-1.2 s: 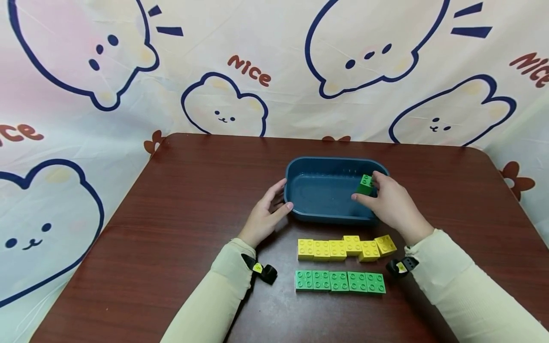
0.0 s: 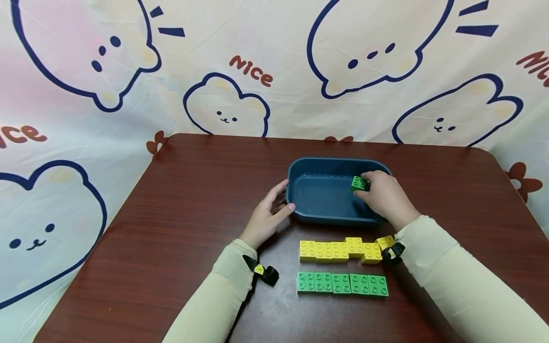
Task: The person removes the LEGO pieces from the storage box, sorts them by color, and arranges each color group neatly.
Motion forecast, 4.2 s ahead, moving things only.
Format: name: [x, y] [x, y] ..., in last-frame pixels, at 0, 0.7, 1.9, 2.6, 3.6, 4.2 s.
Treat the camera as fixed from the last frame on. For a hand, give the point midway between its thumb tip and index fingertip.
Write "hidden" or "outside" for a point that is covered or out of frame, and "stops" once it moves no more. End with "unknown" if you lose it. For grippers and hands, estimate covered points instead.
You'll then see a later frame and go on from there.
green square LEGO brick: [359, 185] [352, 192] [361, 201] [375, 220] [397, 262] [400, 280]
right hand: [354, 183] [349, 188] [360, 200] [376, 221] [397, 263] [399, 281]

